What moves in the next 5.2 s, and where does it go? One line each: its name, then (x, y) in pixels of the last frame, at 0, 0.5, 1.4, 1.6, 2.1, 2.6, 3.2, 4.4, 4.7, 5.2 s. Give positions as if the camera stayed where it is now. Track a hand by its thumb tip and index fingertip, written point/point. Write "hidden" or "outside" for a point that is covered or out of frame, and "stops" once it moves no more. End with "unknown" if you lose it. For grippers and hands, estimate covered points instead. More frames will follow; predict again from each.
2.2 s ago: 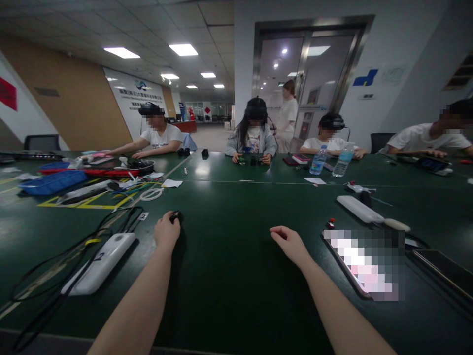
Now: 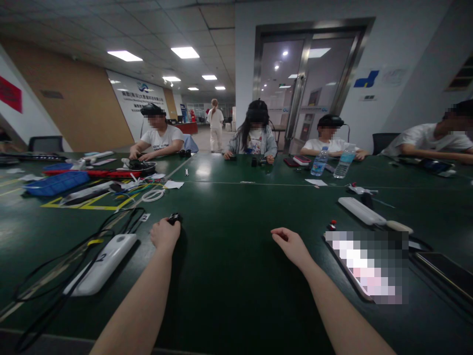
black computer mouse: (175, 219) (175, 220) (245, 240) (245, 242) (245, 242) (246, 241) (245, 242) (245, 242) (248, 241) (174, 219)
left hand: (177, 221)/(168, 220) (177, 221)/(166, 220) (244, 248)/(249, 234) (245, 249)/(250, 236) (245, 248)/(250, 237) (245, 248)/(250, 236) (244, 248)/(251, 236) (244, 248)/(249, 240) (242, 249)/(253, 245) (174, 219)/(174, 216)
right hand: (275, 236)/(271, 233) (275, 236)/(271, 233) (264, 240)/(260, 235) (253, 250)/(249, 241) (287, 221)/(288, 219) (283, 223)/(285, 221) (283, 223)/(285, 220) (253, 248)/(248, 242) (253, 249)/(249, 239) (281, 233)/(277, 229)

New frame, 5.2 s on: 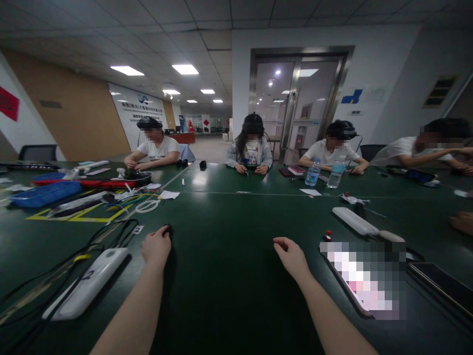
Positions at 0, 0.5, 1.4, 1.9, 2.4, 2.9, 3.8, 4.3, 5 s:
left hand: (169, 232)/(168, 227) (163, 231)/(161, 228) (163, 232)/(162, 228) (163, 232)/(162, 228) (163, 233)/(163, 227) (163, 233)/(156, 229) (164, 233)/(158, 230) (162, 233)/(153, 229) (172, 234)/(164, 231)

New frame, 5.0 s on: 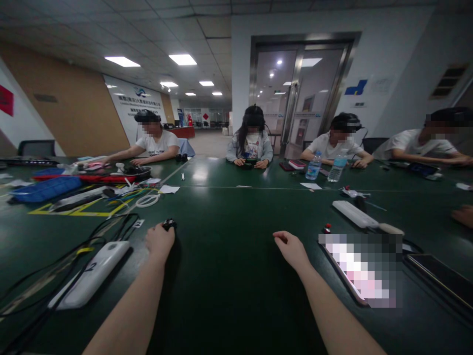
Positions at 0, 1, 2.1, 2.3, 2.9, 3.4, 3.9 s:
black computer mouse: (170, 226) (241, 248) stops
left hand: (173, 227)/(165, 225) (240, 255)/(245, 238) (241, 253)/(247, 241) (241, 253)/(247, 241) (240, 254)/(247, 242) (239, 254)/(247, 241) (240, 255)/(245, 238)
right hand: (278, 239)/(273, 236) (250, 254)/(245, 248) (285, 225)/(286, 224) (285, 225)/(286, 224) (284, 225)/(286, 223) (284, 225)/(285, 223) (249, 252)/(245, 246)

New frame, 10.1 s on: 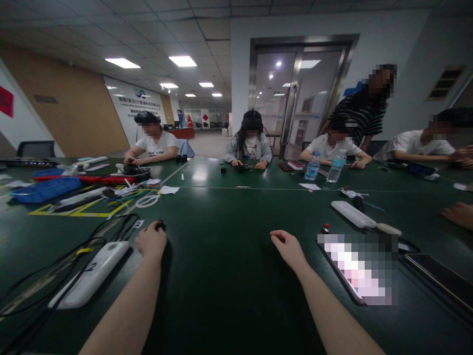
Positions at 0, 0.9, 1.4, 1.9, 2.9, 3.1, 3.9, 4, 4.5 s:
black computer mouse: (160, 226) (161, 226) (156, 227) (227, 231) (243, 244) stops
left hand: (159, 227)/(157, 223) (159, 227)/(155, 223) (158, 228)/(149, 230) (223, 237)/(224, 227) (241, 250)/(245, 236) stops
right hand: (274, 238)/(270, 234) (274, 237)/(270, 234) (273, 238)/(270, 234) (266, 238)/(261, 234) (278, 224)/(278, 221) (277, 225)/(277, 222) (274, 227)/(276, 224) (274, 228)/(275, 225) (269, 231)/(270, 226)

